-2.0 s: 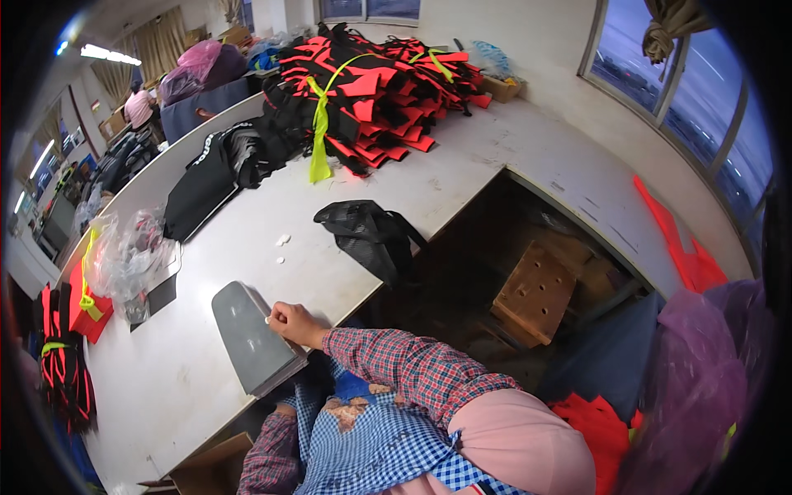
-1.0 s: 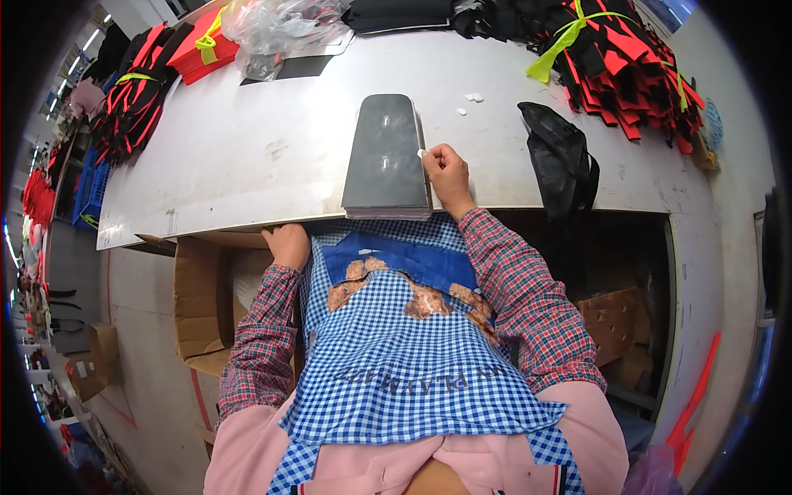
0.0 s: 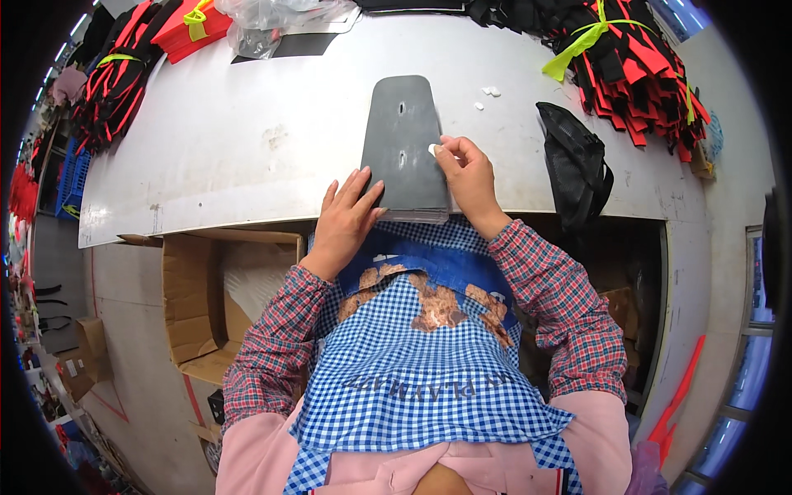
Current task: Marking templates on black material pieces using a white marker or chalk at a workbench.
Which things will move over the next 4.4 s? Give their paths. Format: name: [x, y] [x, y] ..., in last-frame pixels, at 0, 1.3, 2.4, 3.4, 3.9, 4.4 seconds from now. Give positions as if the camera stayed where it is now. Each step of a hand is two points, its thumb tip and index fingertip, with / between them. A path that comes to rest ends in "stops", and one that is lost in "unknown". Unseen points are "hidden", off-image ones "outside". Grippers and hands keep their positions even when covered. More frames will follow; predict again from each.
dark grey slotted template: [403, 144] [414, 164] [428, 155] [435, 150] [435, 152] [427, 158]
small white chalk piece: [433, 148] [441, 173] [452, 168] [460, 166] [462, 168] [452, 169]
translucent white patterned sheet: hidden [412, 124] [246, 219] [244, 266] [251, 272] [251, 272]
left hand: [375, 211]/[381, 183] [390, 175]/[395, 170] [223, 249]/[217, 239] [266, 292]/[263, 292] [266, 251]/[263, 245] [324, 233]/[321, 230]
right hand: [437, 148]/[440, 155] [450, 170]/[433, 176] [461, 168]/[448, 172] [468, 165]/[456, 167] [466, 167]/[454, 169] [459, 167]/[450, 171]

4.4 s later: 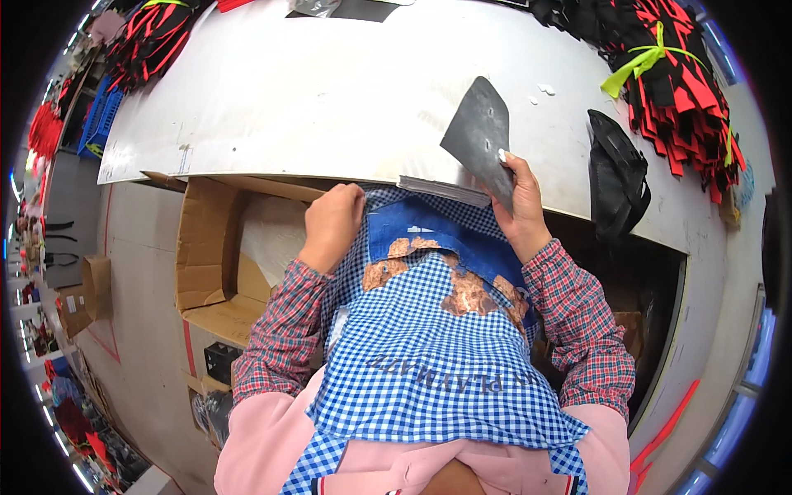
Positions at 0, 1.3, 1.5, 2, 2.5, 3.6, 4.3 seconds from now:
dark grey slotted template: [480, 139] [461, 122] stops
small white chalk piece: [502, 155] [486, 141] [489, 146] [489, 150] [487, 145] hidden [466, 98]
left hand: [361, 196]/[358, 193] [432, 183]/[436, 148] [430, 182]/[432, 149] [426, 177]/[429, 148] [437, 141]/[437, 116] [439, 145]/[442, 120] [441, 145]/[442, 120]
right hand: [510, 154]/[500, 157] [489, 142]/[492, 148] [493, 147]/[495, 153] [492, 152]/[496, 159] [491, 146]/[494, 156] [455, 133]/[468, 140] [468, 97]/[474, 109]

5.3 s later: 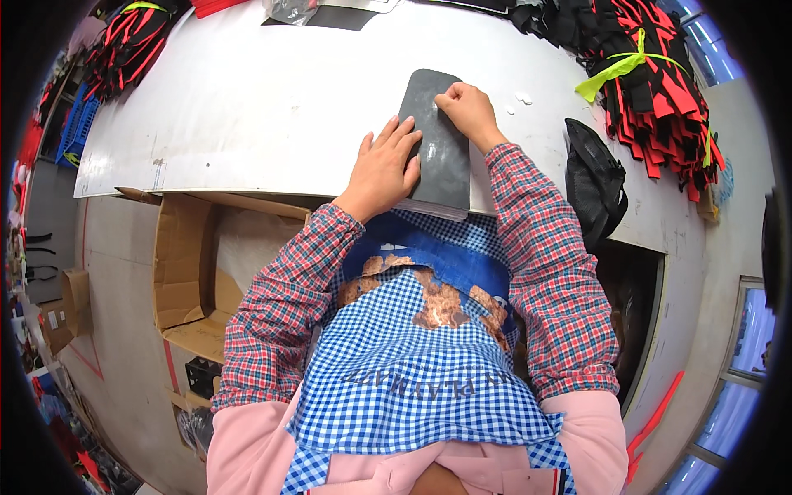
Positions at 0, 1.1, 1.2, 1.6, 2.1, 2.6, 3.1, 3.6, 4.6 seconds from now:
dark grey slotted template: [434, 136] [434, 136] [434, 136] [434, 136] [434, 136] [434, 136] [434, 136] [448, 130] [453, 173]
small white chalk piece: hidden [456, 99] [456, 99] [458, 102] [440, 102] [446, 105] [452, 109] [453, 126] [467, 173]
translucent white patterned sheet: hidden hidden hidden hidden hidden hidden hidden [414, 93] [429, 125]
left hand: [415, 160]/[416, 134] [415, 162]/[417, 134] [415, 162]/[417, 134] [415, 161]/[416, 134] [413, 162]/[416, 135] [414, 162]/[415, 134] [413, 162]/[416, 134] [404, 147]/[404, 122] [417, 162]/[417, 161]
right hand: [436, 100]/[446, 107] [459, 99]/[463, 107] [459, 99]/[462, 107] [462, 102]/[466, 110] [442, 102]/[447, 107] [434, 101]/[444, 107] [456, 109]/[461, 116] [460, 123]/[461, 132] [476, 171]/[458, 172]

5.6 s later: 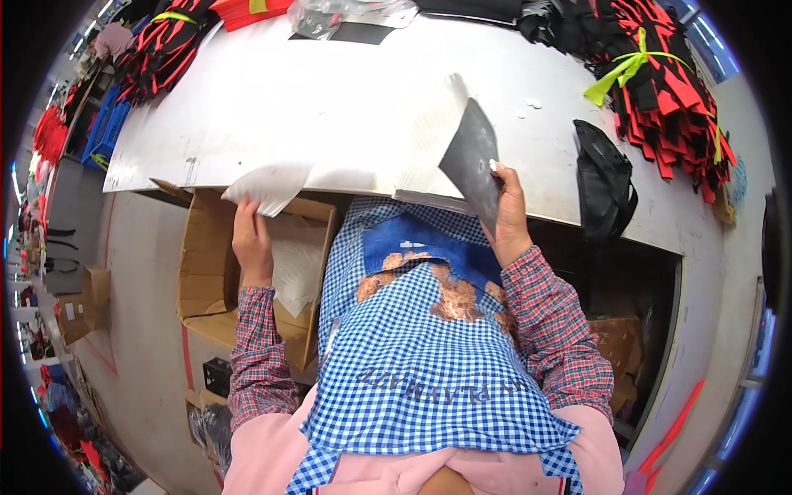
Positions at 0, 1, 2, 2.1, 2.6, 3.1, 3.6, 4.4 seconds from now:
dark grey slotted template: [471, 161] [479, 148] [465, 146] [465, 147] [463, 145] [463, 144] [459, 151] [478, 140]
small white chalk piece: [493, 165] [505, 145] [490, 142] [490, 142] [487, 144] [485, 142] [477, 145] [500, 138]
translucent white patterned sheet: [269, 187] [286, 240] stops
translucent white patterned sheet: [429, 142] [429, 142] [440, 187] [443, 188] [495, 98] [498, 106] [495, 110] [434, 127]
left hand: [260, 215]/[260, 201] [282, 210]/[281, 203] [418, 171]/[416, 171] [421, 170]/[418, 170] [434, 163]/[435, 168] [439, 160]/[439, 168] [436, 162]/[434, 165] [418, 156]/[421, 170]
right hand: [499, 164]/[487, 165] [510, 146]/[504, 151] [493, 141]/[491, 148] [494, 142]/[492, 148] [491, 142]/[489, 150] [490, 140]/[486, 147] [484, 142]/[482, 151] [505, 137]/[502, 146]

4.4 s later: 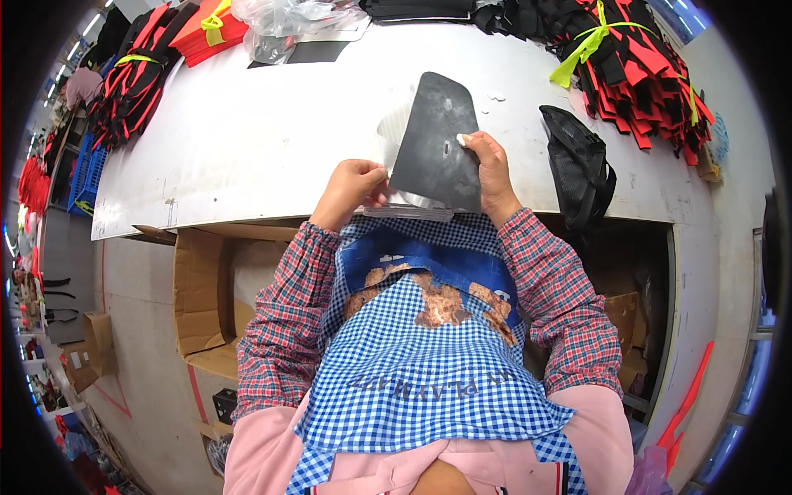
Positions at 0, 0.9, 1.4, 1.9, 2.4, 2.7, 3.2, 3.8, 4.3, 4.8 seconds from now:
dark grey slotted template: [438, 145] [430, 148] [425, 145] [413, 126] [423, 134] [415, 137] [413, 139] [411, 144] stops
small white chalk piece: [460, 139] [452, 139] [447, 134] [436, 115] [444, 126] [433, 128] [424, 137] [424, 137] [438, 138] [437, 148]
translucent white patterned sheet: [396, 139] [389, 140] [388, 148] [407, 186] [403, 192] [399, 198] hidden hidden hidden hidden
left hand: [384, 170]/[389, 182] [371, 160]/[365, 145] [369, 175]/[361, 148] [383, 182]/[372, 157] [371, 176]/[362, 155] [354, 165]/[359, 152] [373, 171]/[371, 155] [377, 186]/[373, 159] [379, 168]/[372, 146] [392, 161]/[386, 139]
right hand: [465, 137]/[463, 147] [457, 139]/[456, 149] [452, 132]/[451, 142] [440, 114]/[439, 122] [446, 124]/[447, 134] [436, 127]/[436, 136] [427, 137]/[430, 144] [427, 138]/[433, 143] [441, 139]/[445, 145] [440, 149]/[443, 155]

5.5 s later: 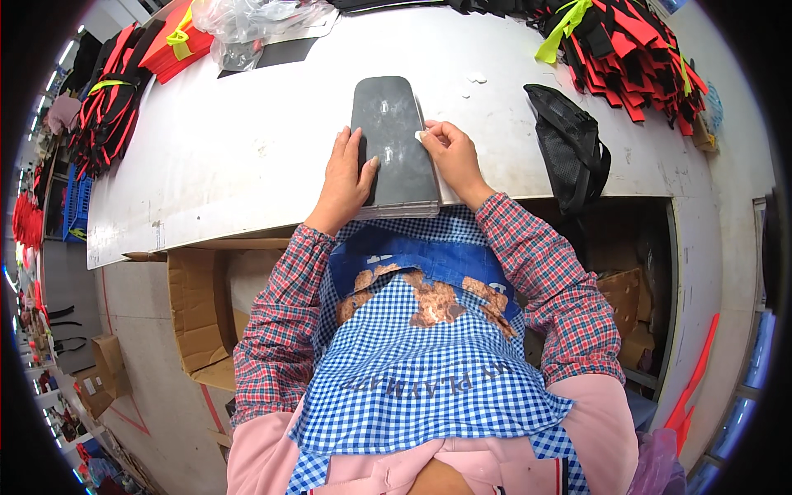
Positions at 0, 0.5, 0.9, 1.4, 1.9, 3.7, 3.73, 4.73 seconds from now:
small white chalk piece: [418, 135] [417, 129] [418, 120] [391, 150] hidden [400, 141] [398, 144] hidden
left hand: [373, 162]/[358, 131] [374, 163]/[358, 133] [374, 164]/[363, 135] [379, 166]/[368, 137] [381, 165]/[370, 136] [385, 164]/[374, 135] [384, 164]/[373, 135] [343, 480]/[377, 451]
right hand: [421, 135]/[425, 134] [419, 128]/[422, 134] [420, 121]/[423, 129] [392, 146]/[405, 155] [392, 149]/[408, 154] [400, 133]/[413, 141] [400, 141]/[412, 148] [417, 127]/[427, 132]

